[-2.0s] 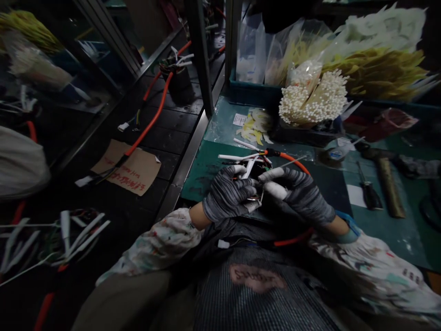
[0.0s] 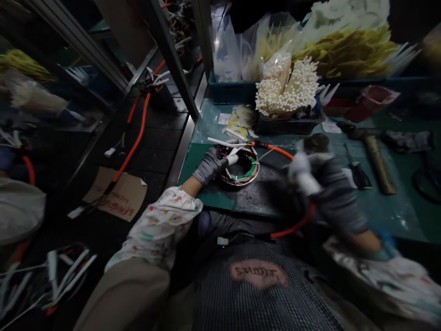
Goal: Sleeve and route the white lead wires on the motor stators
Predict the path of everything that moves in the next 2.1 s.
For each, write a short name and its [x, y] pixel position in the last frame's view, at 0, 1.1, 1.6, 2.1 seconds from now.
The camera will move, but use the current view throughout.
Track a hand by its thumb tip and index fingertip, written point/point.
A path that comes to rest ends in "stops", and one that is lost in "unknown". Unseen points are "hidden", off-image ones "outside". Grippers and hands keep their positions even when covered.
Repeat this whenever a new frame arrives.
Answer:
motor stator with white leads and orange cable: [239, 167] [244, 190] [265, 188] [274, 181]
small glue bottle with nozzle: [305, 175] [267, 211] [286, 200] [306, 189]
white cable tie: hidden [255, 230] [271, 224] [281, 219]
left hand: [242, 159]/[243, 145] [235, 200]/[243, 182] [276, 179]/[276, 165] [285, 164]/[284, 157]
right hand: [295, 171]/[295, 173] [259, 215]/[257, 210] unknown

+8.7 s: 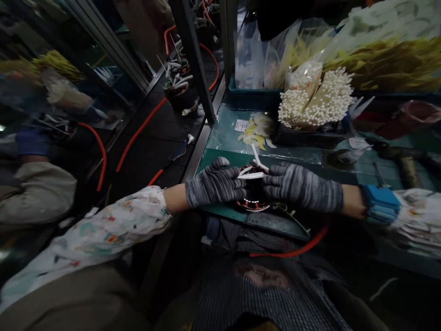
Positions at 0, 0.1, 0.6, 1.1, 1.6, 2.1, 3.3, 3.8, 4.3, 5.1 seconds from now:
motor stator with white leads and orange cable: [254, 188] [254, 189] [257, 189] [264, 192] [275, 189] [253, 186] [255, 186] [256, 188] [257, 188] [254, 186]
left hand: [237, 187]/[239, 195] [236, 191]/[239, 194] [268, 206]/[261, 205] [281, 207]/[282, 189] [312, 203]/[319, 175] [297, 199]/[299, 193] [250, 139]/[245, 138] [235, 131]/[238, 124] [255, 209]/[261, 198] [251, 208]/[265, 167]

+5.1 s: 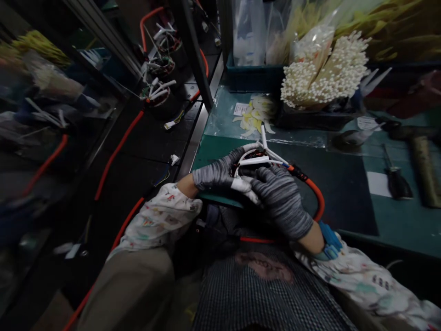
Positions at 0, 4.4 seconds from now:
left hand: [251, 193]/[266, 150] [265, 190]/[263, 181]
right hand: [241, 187]/[240, 177] [330, 104]/[336, 99]

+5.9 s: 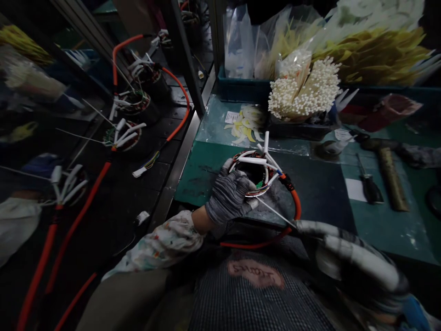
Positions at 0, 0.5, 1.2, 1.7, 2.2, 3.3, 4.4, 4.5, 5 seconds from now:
white cable tie: [275, 211] [273, 211] [254, 172] [265, 189] [263, 190] [277, 168] [276, 160] stops
white cable tie: hidden hidden hidden hidden hidden hidden hidden [267, 197] [261, 209]
left hand: [258, 197]/[253, 188] [258, 196]/[253, 188] [262, 194]/[256, 190] [261, 196]/[252, 190] [259, 195]/[255, 188] [239, 186]/[243, 186] [250, 196]/[244, 186] stops
right hand: [320, 233]/[297, 227] [307, 229]/[286, 228] [253, 179]/[253, 180] [265, 180]/[263, 178] [267, 207]/[261, 206] [249, 165]/[246, 156] unknown

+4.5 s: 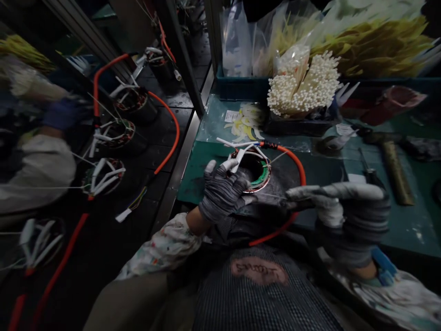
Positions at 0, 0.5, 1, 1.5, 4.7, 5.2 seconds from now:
motor stator with white leads and orange cable: [250, 172] [251, 172] [248, 173] [248, 173] [269, 197] [285, 187]
small glue bottle with nozzle: [340, 138] [340, 138] [340, 138] [340, 138] hidden [313, 209]
white cable tie: [267, 195] [262, 207] [253, 177] [253, 190] [279, 239] [293, 233]
left hand: [251, 194]/[245, 185] [249, 193]/[246, 184] [247, 193]/[247, 187] [247, 194]/[246, 186] [286, 198]/[287, 179] [307, 176]/[302, 168]
right hand: [310, 189]/[316, 199] [294, 227]/[270, 228] [252, 181]/[251, 172] [256, 176]/[252, 174] unknown

